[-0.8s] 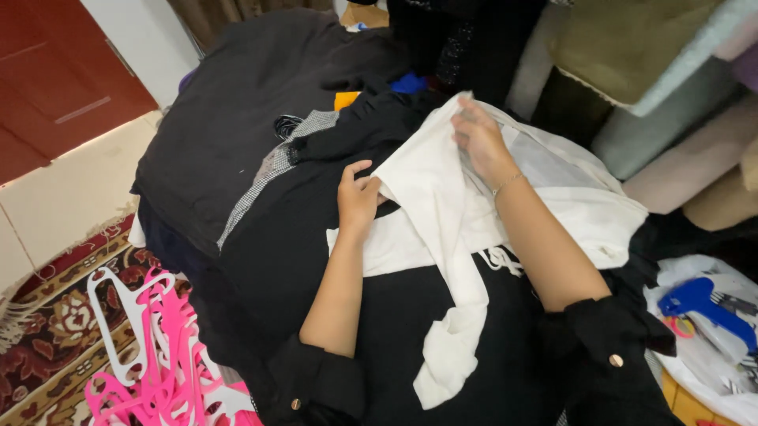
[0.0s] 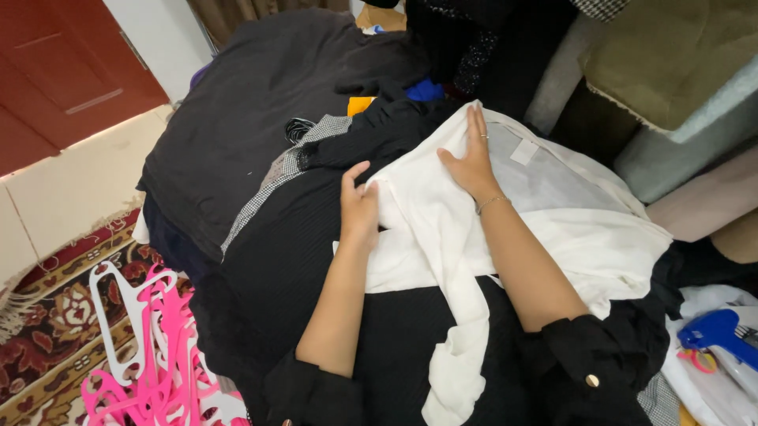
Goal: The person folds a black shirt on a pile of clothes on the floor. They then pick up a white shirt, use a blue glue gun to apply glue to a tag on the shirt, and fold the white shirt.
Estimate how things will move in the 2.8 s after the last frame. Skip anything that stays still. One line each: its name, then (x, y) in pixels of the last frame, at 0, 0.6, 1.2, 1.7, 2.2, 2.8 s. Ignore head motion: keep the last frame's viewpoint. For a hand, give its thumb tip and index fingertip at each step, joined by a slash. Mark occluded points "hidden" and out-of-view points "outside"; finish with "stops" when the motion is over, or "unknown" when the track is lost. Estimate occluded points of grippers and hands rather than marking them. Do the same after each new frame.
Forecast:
white shirt: (491, 225) (482, 226) (485, 226) (485, 235) (490, 242) (501, 250)
left hand: (372, 184)/(365, 164) (355, 179)/(357, 164) (377, 199)/(381, 164) (411, 213)/(408, 194) (411, 218)/(419, 195) (439, 231)/(449, 213)
right hand: (440, 153)/(470, 107) (436, 160)/(461, 115) (436, 195)/(435, 189) (485, 366)/(505, 361) (557, 395)/(550, 378) outside

